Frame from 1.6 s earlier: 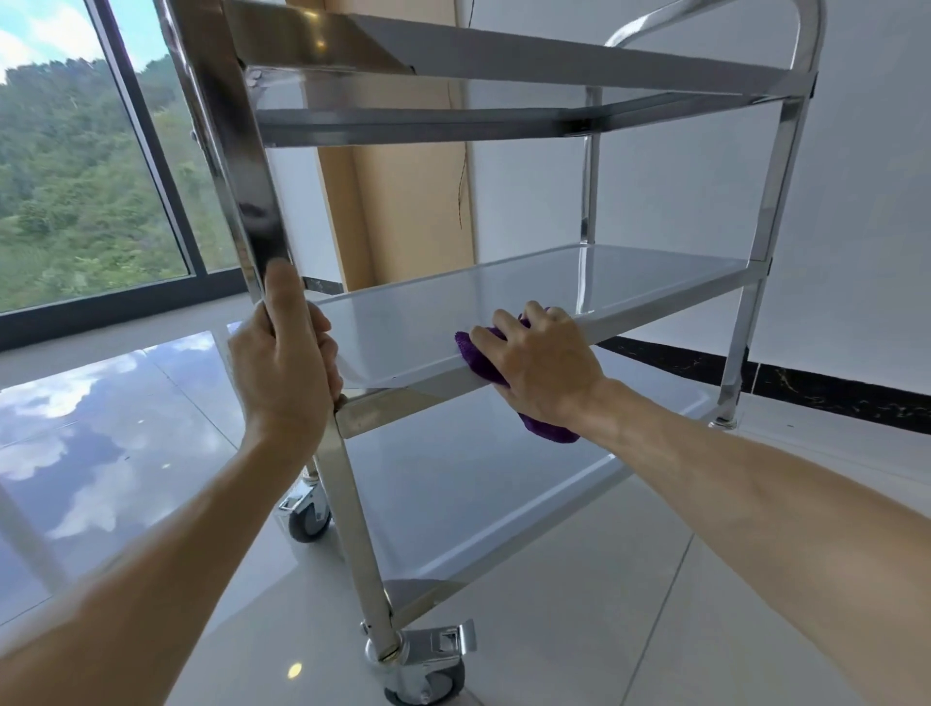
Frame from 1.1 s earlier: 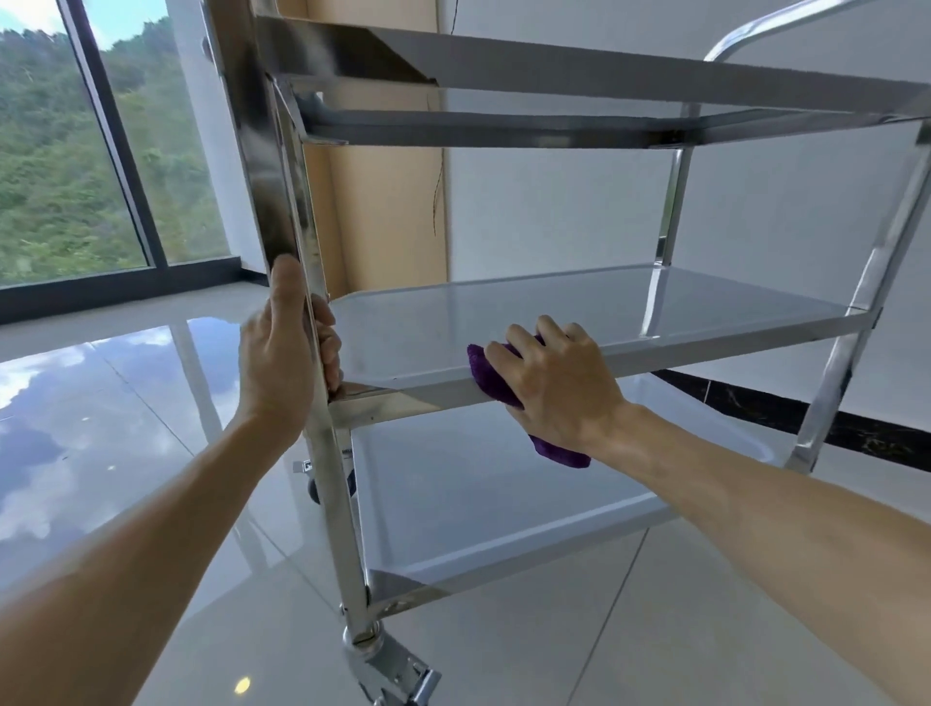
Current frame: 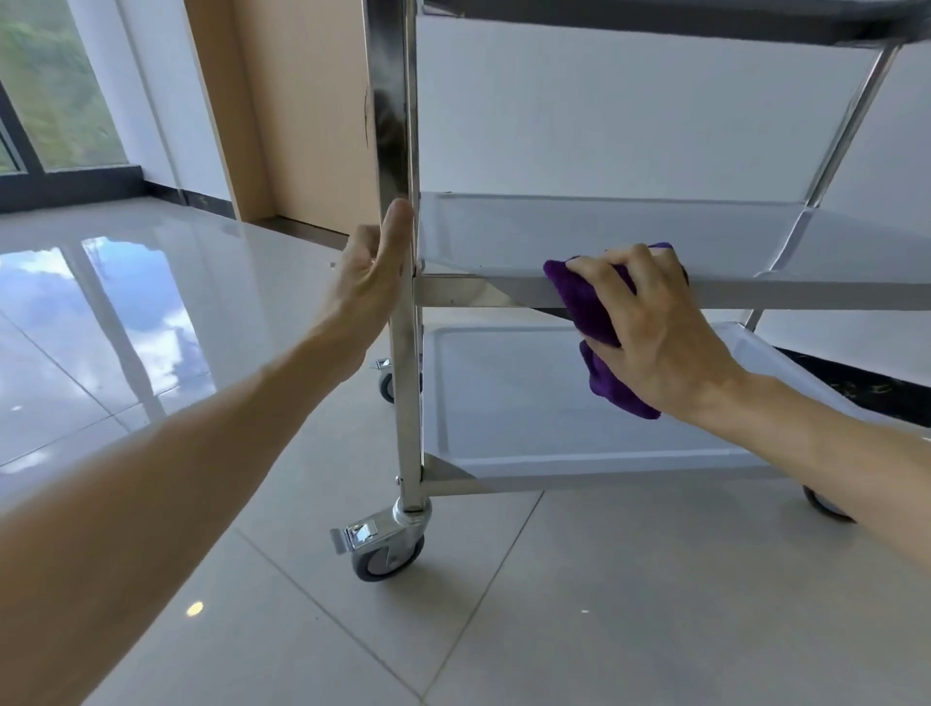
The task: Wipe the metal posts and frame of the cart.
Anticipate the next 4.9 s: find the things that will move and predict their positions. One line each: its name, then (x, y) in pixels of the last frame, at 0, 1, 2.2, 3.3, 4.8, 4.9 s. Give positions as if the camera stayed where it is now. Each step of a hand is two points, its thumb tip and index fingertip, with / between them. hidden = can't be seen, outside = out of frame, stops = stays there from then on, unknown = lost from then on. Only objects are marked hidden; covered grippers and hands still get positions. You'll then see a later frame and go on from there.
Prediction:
purple towel: (596, 323) (500, 473) (483, 466) (582, 482) (687, 490) (644, 487)
three-tier steel cart: (684, 240) (596, 282) (583, 281) stops
left hand: (402, 201)/(406, 263) (422, 373)/(417, 349) (400, 378)/(399, 352) (395, 500)/(363, 519) (515, 483)/(513, 444) (559, 502)/(556, 451)
right hand: (595, 329)/(580, 267) (433, 483)/(425, 420) (423, 500)/(413, 440) (579, 512)/(556, 458) (684, 530)/(650, 464) (643, 523)/(609, 458)

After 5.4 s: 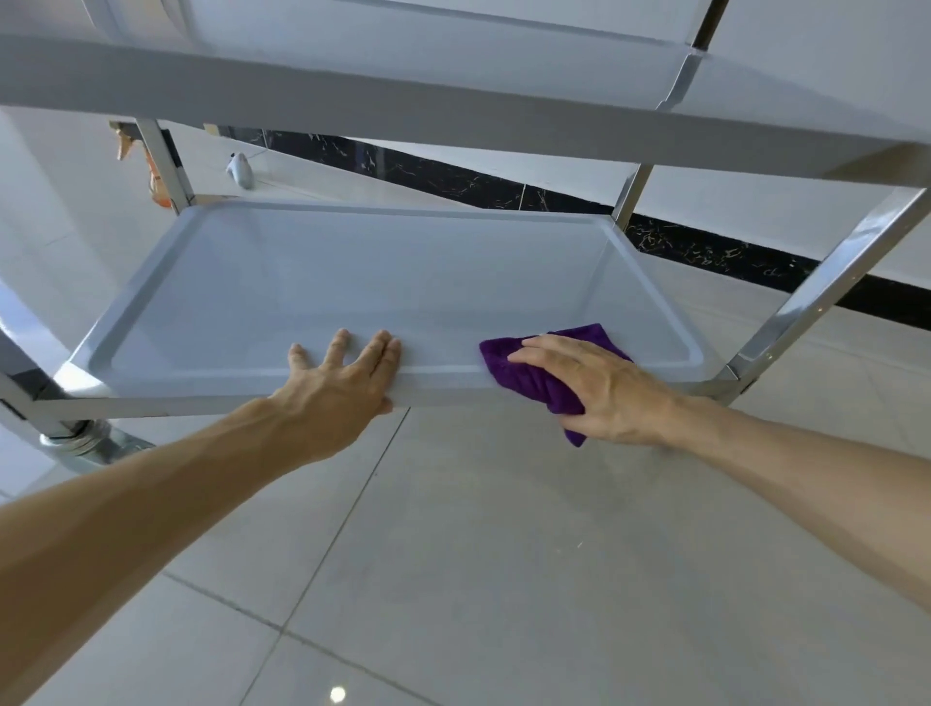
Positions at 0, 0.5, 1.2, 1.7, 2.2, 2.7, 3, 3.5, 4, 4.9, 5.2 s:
purple towel: (550, 376) (530, 380) (701, 429) (892, 236) (733, 319) (795, 281) (860, 183) outside outside (650, 124) (689, 145)
three-tier steel cart: (429, 102) (385, 98) (397, 73) (456, 50) (485, 62) (488, 41) (478, 17) outside outside outside outside
left hand: (382, 398)/(388, 337) (386, 409)/(411, 348) (566, 343)/(599, 314) (706, 184)/(765, 85) (665, 195)/(706, 110) (658, 187)/(708, 106) (690, 142)/(721, 105) (704, 141)/(787, 81) (650, 145)/(707, 72) (576, 44)/outside (712, 27)/(632, 62)
right hand: (558, 416)/(517, 352) (526, 424)/(490, 352) (662, 434)/(652, 348) (908, 188)/outside (703, 295)/(807, 263) (780, 234)/(850, 192) (883, 89)/outside outside outside (617, 162)/outside (697, 221)/(694, 51)

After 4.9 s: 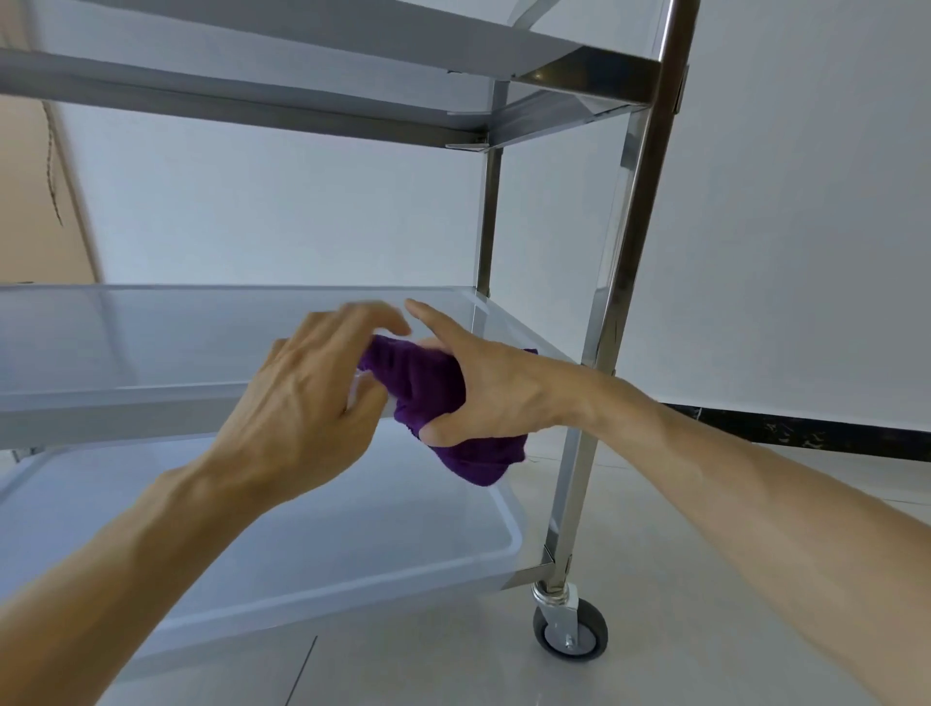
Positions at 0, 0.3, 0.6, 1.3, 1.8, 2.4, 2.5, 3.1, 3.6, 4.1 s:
purple towel: (441, 400) (470, 411) (480, 398) (365, 408) (137, 423) (125, 427) (22, 439) outside outside outside
three-tier steel cart: (247, 342) (247, 342) (247, 342) (209, 343) (269, 343) (283, 344) (289, 345) (325, 336) (332, 310) (332, 310)
left hand: (363, 377)/(402, 333) (442, 366)/(416, 367) (482, 422)/(473, 357) (364, 418)/(358, 356) (98, 459)/(124, 370) (97, 458)/(118, 374) outside outside unknown
right hand: (421, 432)/(402, 305) (495, 458)/(470, 338) (523, 433)/(495, 310) (412, 394)/(405, 345) (488, 410)/(469, 363) (389, 406)/(364, 371) (404, 411)/(376, 367) (261, 423)/(229, 365) (50, 318)/(17, 206) outside

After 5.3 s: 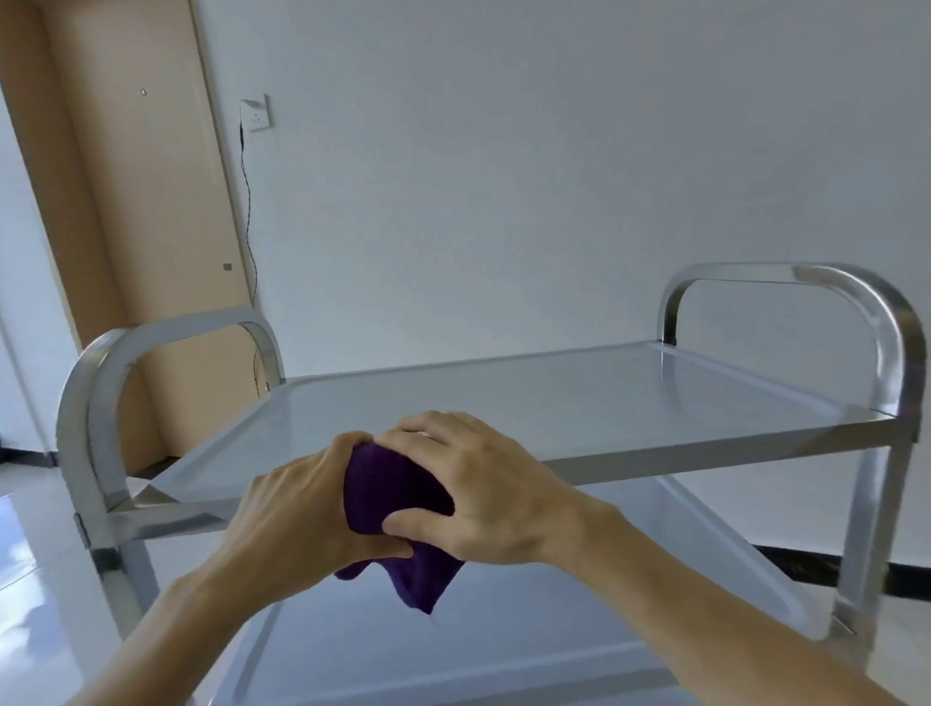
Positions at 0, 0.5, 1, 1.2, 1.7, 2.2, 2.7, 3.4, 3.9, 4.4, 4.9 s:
purple towel: (400, 517) (570, 510) (670, 491) (801, 473) (909, 412) (824, 318) (867, 360) (594, 403) (641, 380) (654, 363) (652, 362)
three-tier steel cart: (495, 590) (482, 590) (513, 591) (533, 573) (562, 555) (554, 546) (537, 550) (495, 564) (557, 519) (587, 429) (596, 416)
left hand: (424, 549)/(383, 444) (416, 538)/(392, 452) (555, 414)/(565, 394) (642, 415)/(647, 396) (712, 404)/(714, 393) (693, 405)/(704, 416) (685, 396)/(705, 401) (455, 401)/(453, 415) (508, 378)/(505, 391) (533, 355)/(525, 370) (532, 356)/(527, 366)
right hand: (392, 518)/(371, 433) (611, 474)/(542, 423) (655, 493)/(621, 425) (787, 475)/(749, 411) (879, 400)/outside (793, 298)/(777, 260) (859, 346)/(862, 284) (573, 417)/(554, 377) (618, 391)/(602, 358) (636, 370)/(625, 335) (642, 377)/(630, 341)

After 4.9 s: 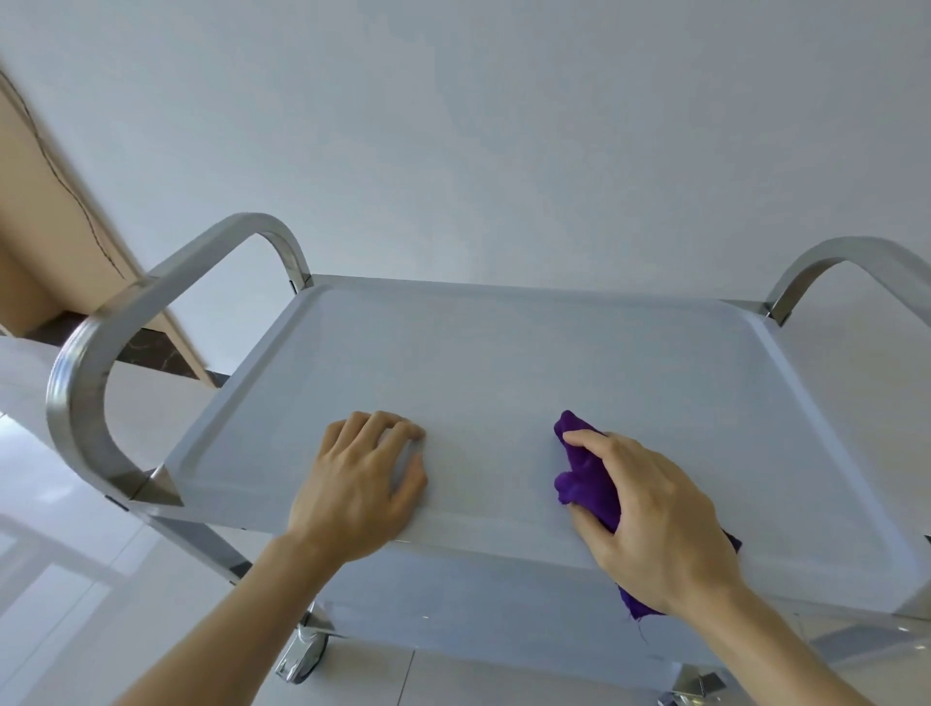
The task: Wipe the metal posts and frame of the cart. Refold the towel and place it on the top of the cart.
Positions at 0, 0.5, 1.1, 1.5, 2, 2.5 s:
purple towel: (599, 495) (590, 409) (586, 394) (591, 379) (599, 351) (477, 142)
three-tier steel cart: (516, 480) (511, 359) (518, 312) (531, 298) (525, 271) (525, 271)
left hand: (414, 458)/(415, 443) (436, 381)/(436, 370) (439, 360)/(441, 350) (439, 358)/(436, 351) (431, 346)/(446, 344) (415, 88)/(447, 129)
right hand: (579, 512)/(576, 442) (576, 425)/(575, 372) (569, 411)/(571, 359) (570, 382)/(577, 341) (610, 360)/(604, 342) (515, 138)/(488, 155)

